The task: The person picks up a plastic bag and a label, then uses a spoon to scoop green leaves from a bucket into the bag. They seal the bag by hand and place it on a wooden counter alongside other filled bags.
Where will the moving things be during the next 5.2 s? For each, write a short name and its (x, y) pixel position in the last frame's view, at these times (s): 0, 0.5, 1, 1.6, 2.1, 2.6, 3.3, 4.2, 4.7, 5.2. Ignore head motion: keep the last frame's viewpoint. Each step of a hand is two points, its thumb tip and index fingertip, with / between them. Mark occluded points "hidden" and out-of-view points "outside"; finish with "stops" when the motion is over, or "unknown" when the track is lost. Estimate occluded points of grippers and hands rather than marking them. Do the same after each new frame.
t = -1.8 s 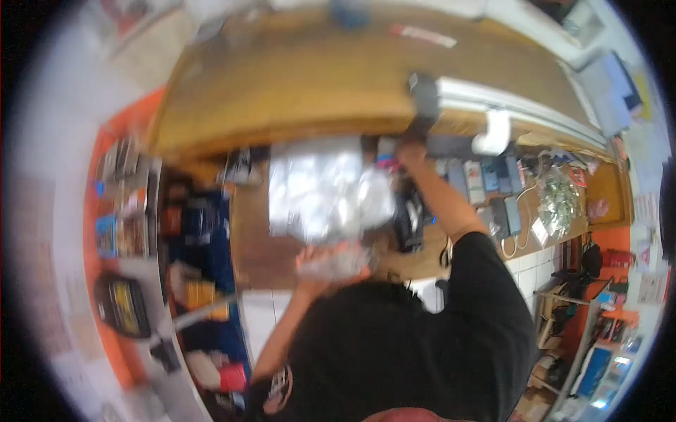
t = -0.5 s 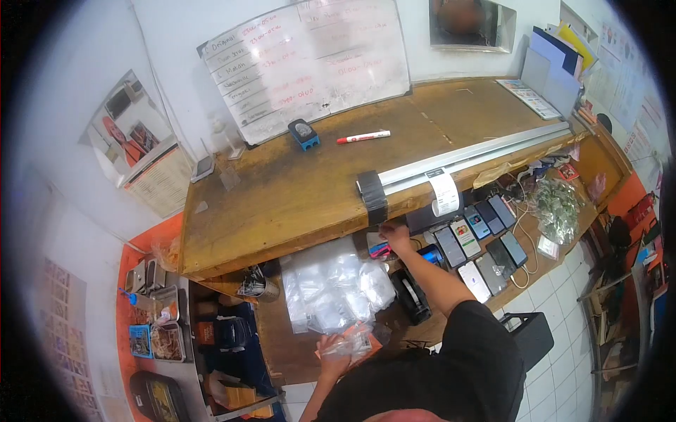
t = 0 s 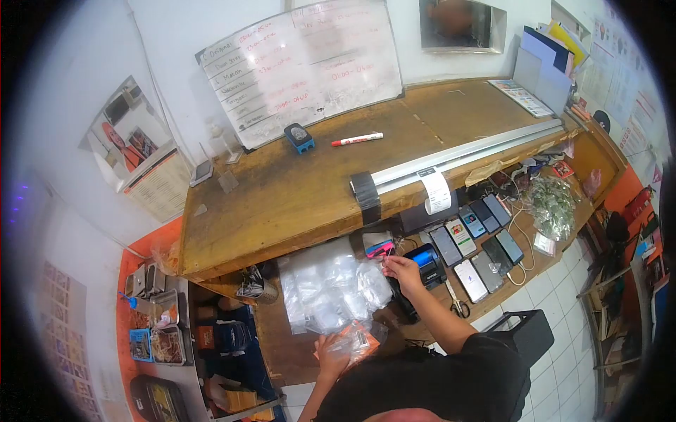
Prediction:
orange box in clear plastic bag: (352, 343) (355, 343) (364, 339) (354, 315) (354, 317) (343, 355) (350, 358) (357, 356) (352, 356) (353, 350)
left hand: (347, 344)/(345, 338) (346, 346)/(346, 338) (341, 349)/(339, 339) (352, 345)/(345, 337) (353, 347)/(339, 342) (337, 344)/(332, 340) (340, 359)/(338, 354) (344, 356)/(346, 348) (342, 349)/(344, 346) (346, 350)/(341, 348)
right hand: (387, 258)/(385, 257) (433, 191)/(430, 185) (347, 265)/(354, 268) (344, 339)/(343, 340) (350, 323)/(343, 325) (347, 349)/(337, 341) (341, 348)/(346, 342) (338, 334)/(334, 335) (345, 341)/(339, 335) (347, 338)/(340, 332)

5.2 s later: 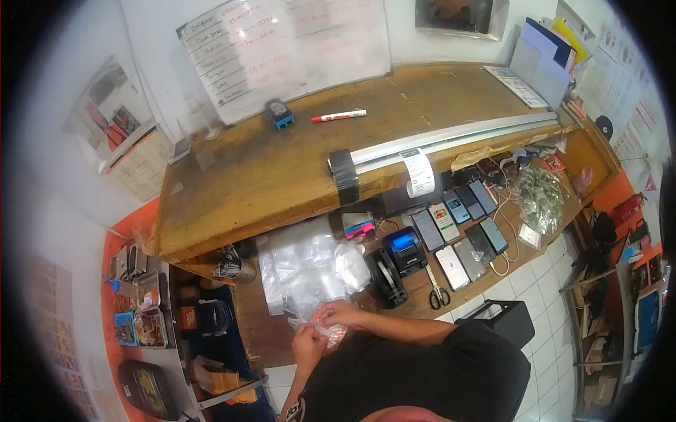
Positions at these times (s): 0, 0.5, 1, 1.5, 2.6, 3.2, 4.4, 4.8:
white printed receipt label: (418, 172) (418, 172) (418, 172) (418, 172) (418, 173) (399, 292) (397, 324) (403, 321)
left hand: (322, 334)/(317, 332) (318, 335)/(316, 328) (317, 329)/(315, 329) (317, 328)/(315, 328) (328, 319)/(321, 308) (380, 299)/(381, 294) (399, 318)/(403, 314) (404, 306)/(409, 305)
right hand: (324, 321)/(316, 315) (319, 321)/(318, 317) (323, 321)/(320, 320) (324, 322)/(319, 320) (432, 188)/(447, 179) (407, 295)/(405, 290) (403, 290)/(403, 292) (415, 327)/(418, 332)

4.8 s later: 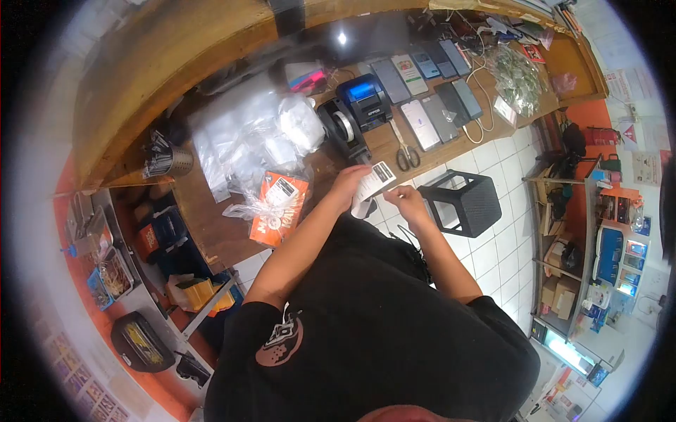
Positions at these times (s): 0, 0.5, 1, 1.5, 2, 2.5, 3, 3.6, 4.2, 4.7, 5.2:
orange box in clear plastic bag: (278, 208) (278, 208) (278, 208) (278, 207) (267, 219) (272, 220) (274, 224) (437, 121) outside outside hidden
white printed receipt label: (371, 185) (368, 189) (282, 241) (272, 231) (269, 240) (268, 245) (272, 261) (432, 123) outside outside hidden
left hand: (369, 166)/(375, 166) (365, 172)/(366, 174) (276, 233)/(273, 225) (256, 222)/(246, 221) (238, 228)/(237, 225) (266, 264)/(245, 256) (265, 284)/(249, 277) (341, 294)/(344, 294) (361, 216)/(357, 214) (371, 221)/(369, 222) (595, 134)/(577, 99)
right hand: (384, 193)/(389, 198) (376, 197)/(381, 198) (309, 239)/(312, 238) (297, 232)/(305, 224) (276, 210)/(268, 194) (279, 212)/(272, 201) (279, 213)/(274, 202) (520, 115)/(516, 86) unknown

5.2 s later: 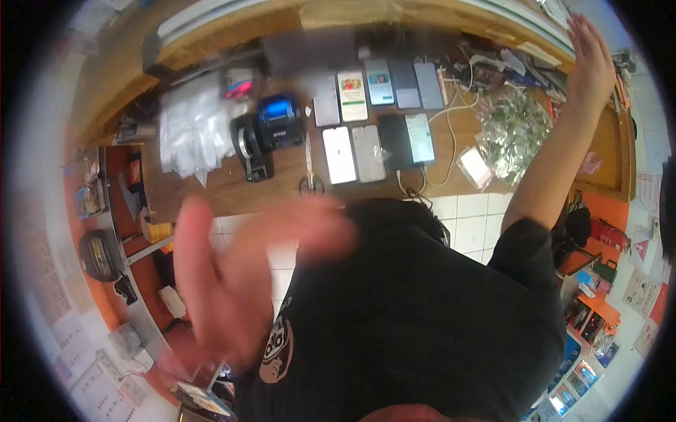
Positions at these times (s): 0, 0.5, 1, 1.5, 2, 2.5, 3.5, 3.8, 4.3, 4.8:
black plastic stool: (432, 236) (432, 236) (432, 236) (432, 236) (432, 236) (432, 236) (417, 225) (403, 239) (394, 247) (381, 217)
right hand: (584, 28)/(578, 17) (542, 173)/(541, 165) (545, 195)/(545, 185) (535, 279)/(537, 271) (520, 320)/(523, 313) (534, 321)/(537, 315) (488, 216)/(488, 213) (483, 225)/(487, 214) (477, 220)/(483, 209) (477, 206)/(483, 197)

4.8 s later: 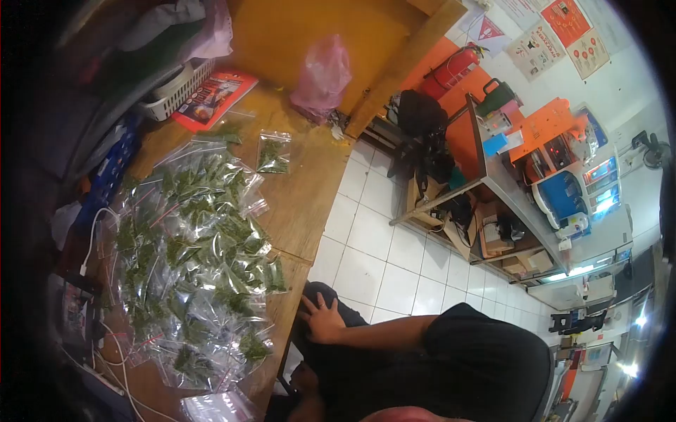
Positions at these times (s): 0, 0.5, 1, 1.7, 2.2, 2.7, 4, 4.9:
black plastic stool: (294, 369) (263, 353) (264, 335) hidden hidden hidden hidden hidden
translucent plastic bucket: (249, 356) (249, 356) (249, 356) (249, 356) (249, 356) (254, 358) outside outside
left hand: (304, 359)/(305, 366) (299, 359)/(301, 365) (291, 365)/(289, 364) (295, 372)/(289, 368) (280, 357)/(273, 352) (267, 385)/(248, 390) outside outside
right hand: (309, 332)/(301, 310) (301, 340)/(293, 319) (309, 329)/(319, 312) (315, 317)/(316, 313) (324, 309)/(326, 304) (251, 331)/(252, 319) (341, 377)/(338, 371) (215, 421)/(210, 418)

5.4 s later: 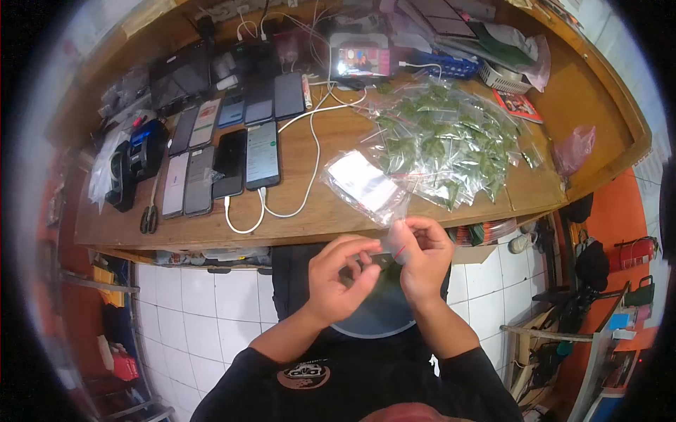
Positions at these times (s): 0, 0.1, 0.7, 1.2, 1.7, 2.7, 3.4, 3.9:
small clear zip bag: (395, 232) (393, 236) (391, 244) (376, 258) (370, 259) (365, 272) (349, 299) (313, 308)
left hand: (379, 264)/(375, 243) (387, 272)/(381, 251) (378, 265)/(381, 252) (367, 273)/(366, 265) (376, 287)/(374, 284) (365, 292)/(360, 294) (357, 313)/(359, 285) (321, 334)/(280, 284)
right hand: (398, 222)/(400, 219) (397, 230)/(399, 228) (392, 247)/(399, 238) (375, 278)/(377, 266) (381, 284)/(387, 286) (370, 279)/(384, 284) (378, 288)/(381, 284) (375, 266)/(376, 263)

